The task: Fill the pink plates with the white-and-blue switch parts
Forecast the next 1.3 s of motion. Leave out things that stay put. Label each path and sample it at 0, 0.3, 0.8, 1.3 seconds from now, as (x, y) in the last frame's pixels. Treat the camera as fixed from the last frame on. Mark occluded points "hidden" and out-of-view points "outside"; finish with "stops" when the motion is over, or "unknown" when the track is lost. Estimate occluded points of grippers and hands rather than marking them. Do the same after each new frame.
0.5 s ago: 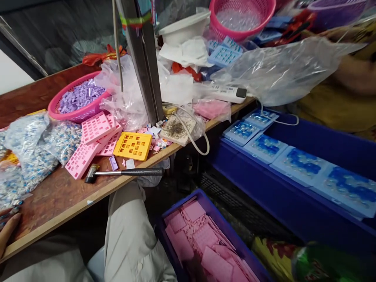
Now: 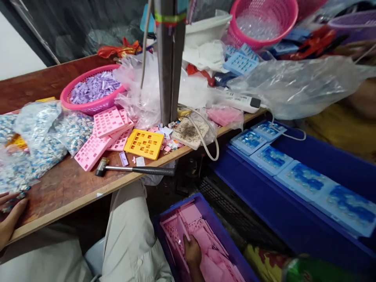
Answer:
pink plastic plate: (184, 230) (156, 228) (26, 223) (33, 197)

